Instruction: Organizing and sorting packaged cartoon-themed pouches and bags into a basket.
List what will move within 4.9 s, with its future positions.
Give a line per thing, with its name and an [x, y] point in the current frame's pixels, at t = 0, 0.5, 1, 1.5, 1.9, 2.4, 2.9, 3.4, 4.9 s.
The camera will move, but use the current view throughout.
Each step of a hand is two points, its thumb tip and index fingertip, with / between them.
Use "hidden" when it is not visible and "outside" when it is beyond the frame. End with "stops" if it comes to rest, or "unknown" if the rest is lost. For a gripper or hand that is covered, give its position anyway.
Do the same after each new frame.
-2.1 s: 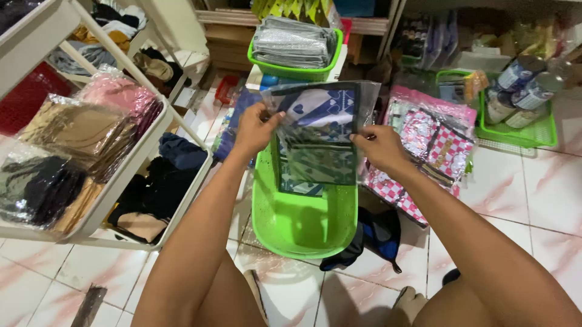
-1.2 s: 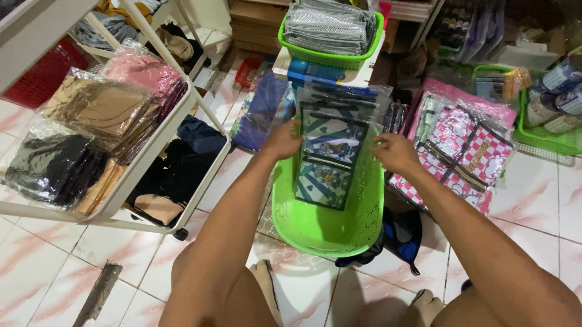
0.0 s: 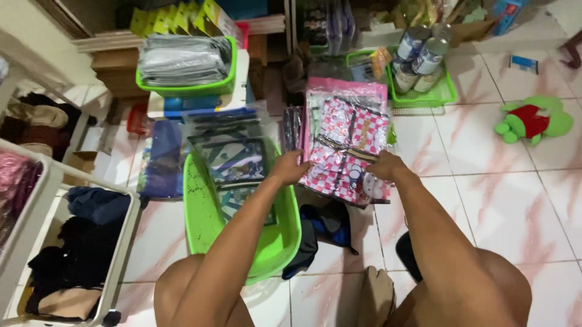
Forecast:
pink checkered Hello Kitty pouch with gold zipper: [346, 151] [342, 150] [310, 135] [266, 127] [244, 115] [287, 126] [261, 126] [269, 159] [158, 98]
gray and blue cloth: [320, 233] [320, 233] [320, 233] [324, 233] [340, 223] [245, 126] [288, 77] [255, 88] [242, 152]
left hand: [312, 163]/[303, 153] [315, 160]/[302, 148] [285, 156]/[281, 130] [255, 162]/[252, 152] [233, 143]/[231, 135] [265, 160]/[271, 151] [256, 168]/[256, 123] [264, 175]/[267, 146] [160, 115]/[193, 100]
right hand: [366, 170]/[381, 162] [355, 165]/[366, 157] [346, 171]/[348, 151] [315, 236]/[311, 216] [339, 208]/[333, 199] [258, 181]/[236, 137] [309, 90]/[309, 59] [285, 117]/[267, 85] [274, 182]/[249, 145]

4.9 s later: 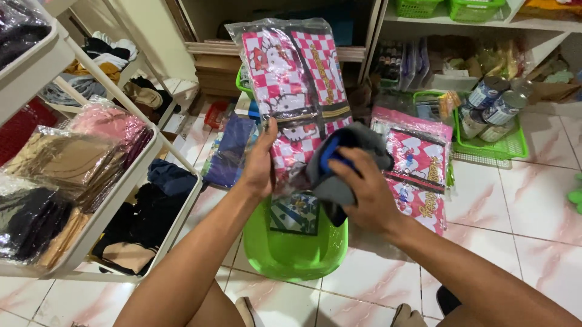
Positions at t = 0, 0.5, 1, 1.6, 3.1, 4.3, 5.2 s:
pink checkered Hello Kitty pouch with gold zipper: [296, 107] [363, 121] [357, 144] [327, 154] [326, 135] [284, 106] [301, 122]
gray and blue cloth: [346, 163] [392, 133] [440, 116] [417, 114] [386, 140] [366, 152] [375, 146]
left hand: [272, 119]/[296, 113] [342, 173]/[345, 147] [316, 137]/[295, 119] [314, 152]/[316, 147] [280, 126]/[307, 127] [256, 113]/[279, 117] [273, 126]/[294, 135]
right hand: [344, 198]/[335, 161] [391, 130]/[390, 115] [401, 131]/[393, 131] [400, 141]/[414, 118] [379, 123]/[383, 112] [361, 153]/[353, 134] [378, 150]/[386, 121]

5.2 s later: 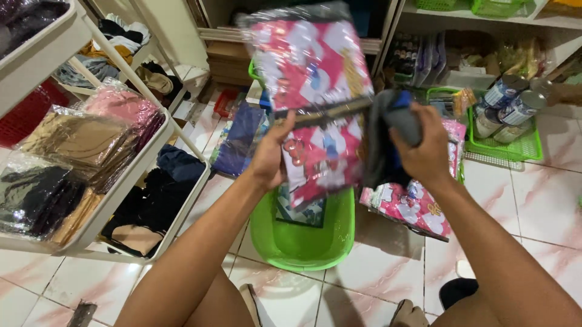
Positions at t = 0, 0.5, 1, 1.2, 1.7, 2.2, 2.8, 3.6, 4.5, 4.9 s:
pink checkered Hello Kitty pouch with gold zipper: [316, 109] [354, 133] [364, 132] [371, 167] [317, 134] [328, 130] [321, 170] [307, 136] [330, 148] [311, 188]
gray and blue cloth: [391, 136] [382, 152] [374, 147] [395, 132] [391, 182] [390, 155] [422, 128] [370, 258] stops
left hand: [287, 112]/[307, 123] [330, 144]/[338, 141] [316, 133]/[353, 142] [348, 154]/[353, 141] [294, 115]/[307, 109] [304, 127]/[303, 121] [314, 164]/[326, 147] [278, 121]/[282, 119] [290, 154]/[291, 152] [289, 184]/[274, 150]
right hand: [393, 140]/[403, 111] [372, 157]/[376, 114] [341, 184]/[337, 149] [372, 148]/[379, 109] [380, 160]/[382, 147] [387, 144]/[386, 132] [415, 128]/[428, 108] [363, 188]/[349, 131] [375, 135]/[376, 130] [333, 184]/[342, 148]

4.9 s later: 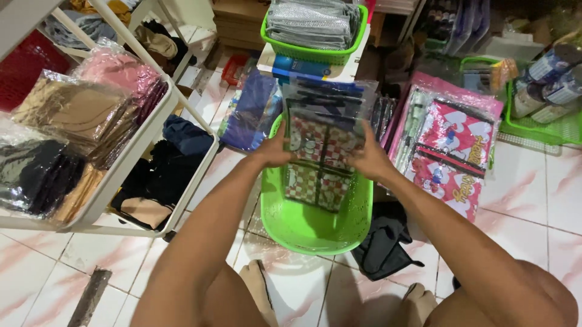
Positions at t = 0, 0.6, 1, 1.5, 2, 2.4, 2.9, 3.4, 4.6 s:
pink checkered Hello Kitty pouch with gold zipper: [321, 163] [320, 167] [314, 165] [318, 142] [318, 145] [323, 158] [330, 154] stops
pink Hello Kitty pouch with red zipper: [449, 161] [449, 161] [449, 161] [449, 161] [449, 161] [449, 161] [449, 161] [449, 161] [411, 127]
gray and blue cloth: [384, 243] [384, 243] [384, 243] [384, 243] [384, 243] [384, 243] [378, 240] [387, 230] [430, 129]
left hand: [298, 159]/[283, 120] [296, 157]/[275, 135] [305, 155]/[287, 135] [309, 129]/[275, 114] [310, 141]/[276, 114] [360, 153]/[357, 136] [384, 182]/[381, 172] [400, 169]/[391, 161] [391, 125]/[401, 110]
right hand: [346, 162]/[359, 122] [329, 166]/[354, 144] [326, 164]/[348, 148] [335, 154]/[357, 130] [340, 155]/[366, 133] [400, 175]/[418, 162] [360, 223]/[371, 212] [390, 217]/[393, 208] [413, 168]/[439, 117]

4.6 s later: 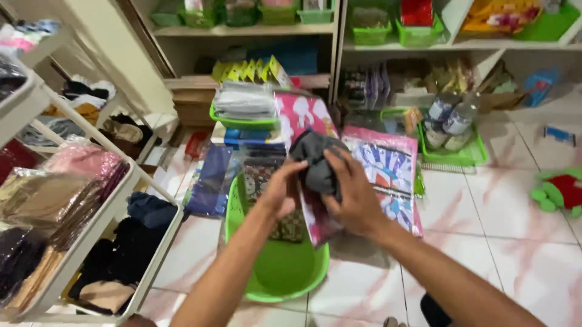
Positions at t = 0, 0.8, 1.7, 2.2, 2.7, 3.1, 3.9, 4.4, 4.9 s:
pink Hello Kitty pouch with red zipper: [314, 163] [340, 200] [338, 177] [298, 139] [272, 130] [266, 123] [335, 131] [332, 160] [339, 189]
gray and blue cloth: [318, 162] [320, 144] [337, 155] [310, 186] [337, 162] [314, 200] [338, 199] [390, 136] [323, 143]
left hand: [306, 166]/[315, 154] [328, 191]/[335, 188] [308, 159]/[327, 161] [276, 141]/[313, 142] [239, 128]/[270, 129] [228, 126]/[256, 125] [316, 164]/[316, 130] [293, 150]/[300, 151] [324, 180]/[327, 175]
right hand: [326, 194]/[328, 153] [318, 190]/[321, 152] [321, 174]/[324, 137] [311, 215]/[300, 179] [337, 181]/[338, 145] [314, 213]/[302, 191] [329, 167]/[332, 152] [405, 110]/[391, 112] [322, 166]/[310, 141]

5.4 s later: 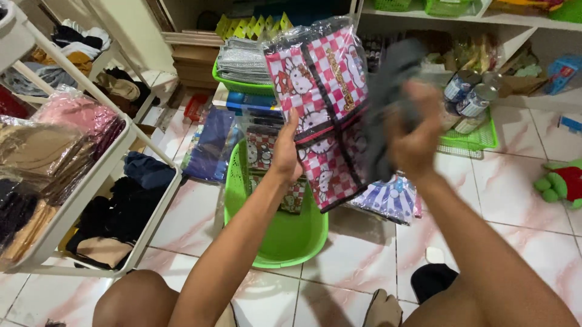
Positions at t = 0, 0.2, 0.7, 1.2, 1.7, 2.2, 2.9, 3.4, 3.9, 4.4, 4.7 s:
pink Hello Kitty pouch with red zipper: [327, 120] [332, 100] [285, 91] [270, 95] [302, 131] [325, 153] [303, 135] [276, 175] [275, 178] [278, 171] [278, 171]
gray and blue cloth: [391, 109] [318, 141] [394, 101] [359, 201] [337, 268] [337, 268] [337, 268] [337, 268] [337, 268] [337, 268] [332, 259]
left hand: [294, 109]/[319, 107] [288, 124]/[310, 124] [241, 86]/[271, 72] [207, 83]/[240, 69] [257, 122]/[271, 123] [299, 152]/[280, 103] [266, 150]/[267, 146] [243, 168]/[238, 162] [250, 158]/[239, 149] [345, 173]/[338, 173] [355, 174]/[350, 172]
right hand: [389, 105]/[404, 88] [300, 184]/[297, 148] [382, 121]/[397, 90] [362, 203]/[340, 182] [333, 153]/[333, 127] [323, 152]/[309, 140] [336, 130]/[344, 115] [304, 172]/[309, 171] [345, 160]/[346, 145] [377, 206]/[381, 202] [345, 271]/[354, 240]

